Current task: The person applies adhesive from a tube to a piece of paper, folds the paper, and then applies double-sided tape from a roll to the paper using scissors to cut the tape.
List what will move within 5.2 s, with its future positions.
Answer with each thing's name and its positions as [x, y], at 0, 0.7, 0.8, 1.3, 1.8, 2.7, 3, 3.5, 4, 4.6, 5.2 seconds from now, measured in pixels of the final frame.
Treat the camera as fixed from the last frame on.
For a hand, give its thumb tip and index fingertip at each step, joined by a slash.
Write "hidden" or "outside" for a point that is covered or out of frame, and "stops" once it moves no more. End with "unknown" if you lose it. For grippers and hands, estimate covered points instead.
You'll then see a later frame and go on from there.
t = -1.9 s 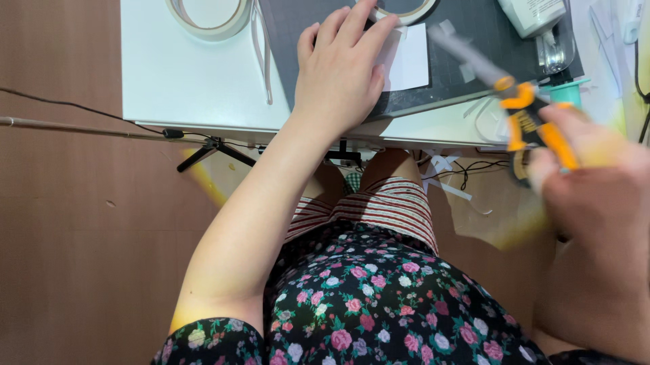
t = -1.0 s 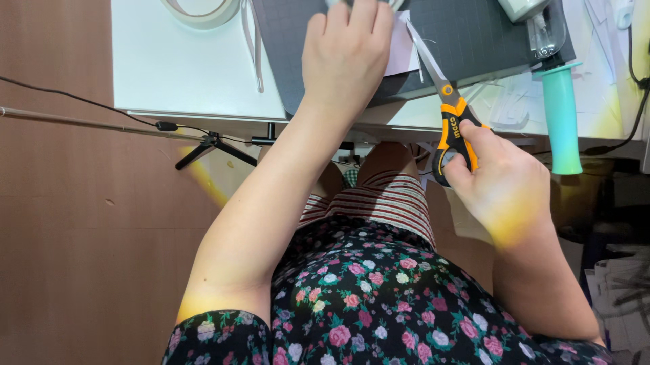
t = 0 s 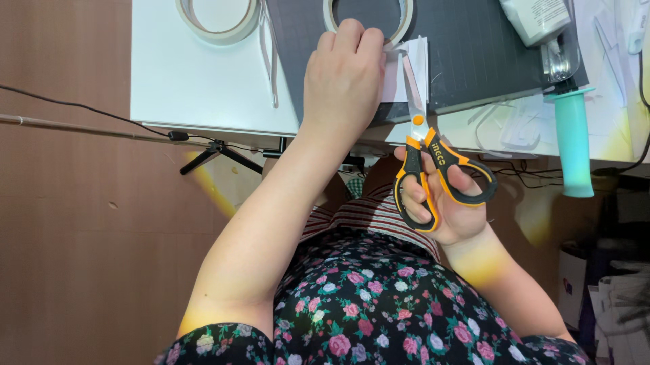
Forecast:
orange and black scissors: [421, 135] [415, 130] [416, 131] [501, 111] [490, 48] [489, 26] stops
roll of double-sided tape: [368, 10] [364, 8] [363, 8] outside outside outside outside outside hidden hidden hidden
white piece of paper: [397, 71] [397, 71] [397, 71] [397, 71] [397, 71] [392, 83] [392, 81] [399, 75] [407, 71] [407, 75] [413, 75]
left hand: [369, 53]/[366, 54] [360, 53]/[364, 55] [360, 54]/[364, 55] [370, 31]/[367, 23] [366, 44]/outside [377, 95]/[361, 89] [371, 98]/[355, 99] [371, 110]/[378, 106] [377, 106]/[383, 103] [377, 105]/[382, 103] [381, 105]/[387, 103]
right hand: [452, 170]/[399, 154] [447, 166]/[396, 151] [448, 167]/[398, 150] [502, 168]/[522, 116] [499, 100]/[500, 68] [408, 75]/[413, 43] [393, 91]/[424, 21] [394, 86]/[418, 4] [396, 90]/[422, 32] [389, 85]/[422, 63] [402, 91]/[424, 82]

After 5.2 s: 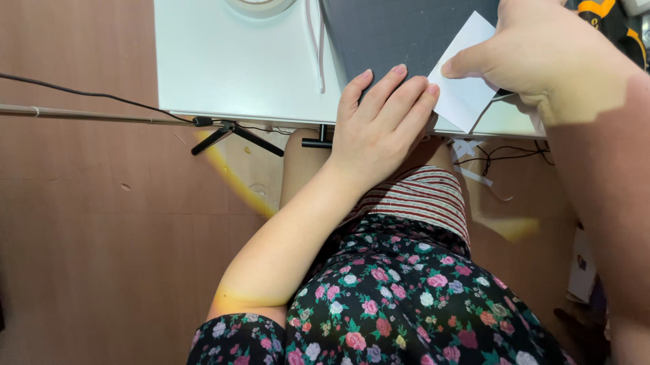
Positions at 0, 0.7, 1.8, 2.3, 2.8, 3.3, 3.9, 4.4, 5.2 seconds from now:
white piece of paper: [466, 77] [468, 74] [466, 86] [455, 97] [447, 95] [441, 93] [447, 88] [449, 86] [452, 82]
left hand: [423, 95]/[431, 92] [428, 91]/[434, 88] [433, 102]/[426, 63] [426, 80]/[420, 93] [422, 75]/[413, 87] [403, 61]/[397, 72] [349, 44]/[365, 61] [361, 69]/[351, 77] [303, 65]/[319, 93]
right hand: [452, 74]/[484, 61] [449, 67]/[503, 66] [472, 52]/[481, 34] [454, 65]/[480, 40] [451, 62]/[475, 37] [455, 57]/[481, 24] [463, 50]/[482, 23] [466, 45]/[482, 23] [471, 38]/[473, 19]

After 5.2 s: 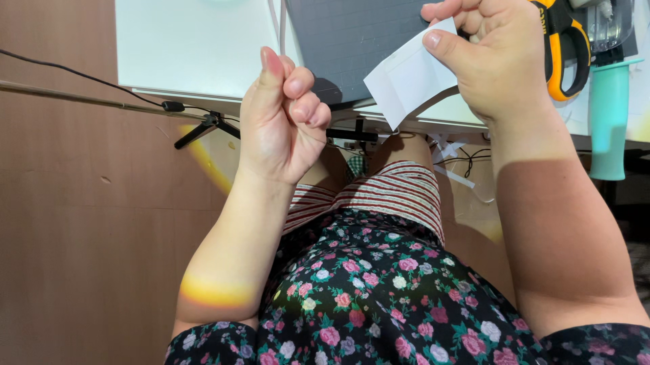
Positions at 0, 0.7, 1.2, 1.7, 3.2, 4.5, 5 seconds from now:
white piece of paper: [411, 75] [409, 68] [409, 55] [414, 56] outside outside [392, 13]
left hand: [266, 55]/[283, 85] [277, 61]/[307, 104] [310, 82]/[327, 83] [329, 94]/[307, 77] [402, 150]/[417, 121] [346, 134]/[347, 111] [361, 51]/[359, 23]
right hand: [426, 35]/[428, 17] [428, 27]/[434, 11] [434, 16]/[445, 15] outside [433, 105]/[428, 120] outside [374, 71]/[370, 63]

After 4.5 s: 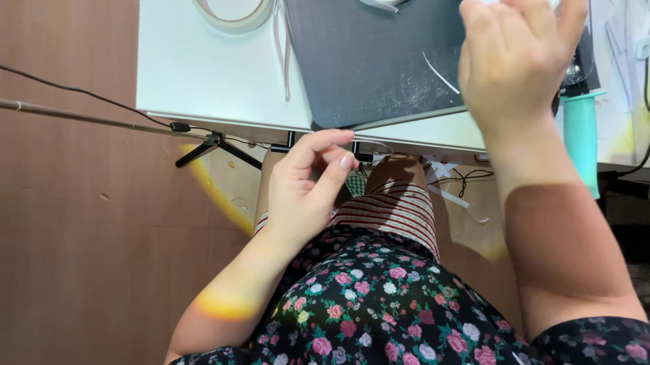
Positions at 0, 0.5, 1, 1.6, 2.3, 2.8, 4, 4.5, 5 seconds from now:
white piece of paper: [493, 3] [388, 55] [376, 55] [384, 62] [419, 69] [410, 89] [420, 78] [435, 68] [428, 73]
knife with teal handle: [579, 97] [579, 97] [579, 97] [579, 97] [579, 97] [579, 97] outside [615, 109] [626, 112]
left hand: [348, 155]/[349, 136] [361, 84]/[360, 61] [355, 82]/[338, 42] [346, 64]/[356, 7] [395, 46]/outside [369, 88]/[390, 65] [376, 80]/[402, 58] [394, 82]/[406, 58] [386, 78]/[403, 66]
right hand: [486, 17]/[459, 4] [373, 101]/[369, 95] [405, 64]/[409, 44] [423, 59]/[422, 43] [433, 66]/[449, 38] [434, 87]/[461, 44] outside [598, 167]/[615, 134] [590, 90]/[626, 52]

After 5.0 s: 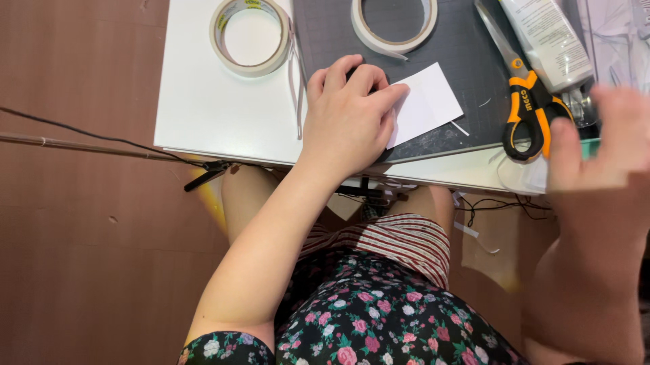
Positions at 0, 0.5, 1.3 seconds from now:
large white adhesive tube: [546, 36] [527, 17] [532, 17]
left hand: [384, 108]/[399, 98] [394, 104]/[409, 103] [397, 109]/[413, 94]
right hand: [566, 122]/[593, 89] [538, 50]/outside [562, 1]/[540, 5]

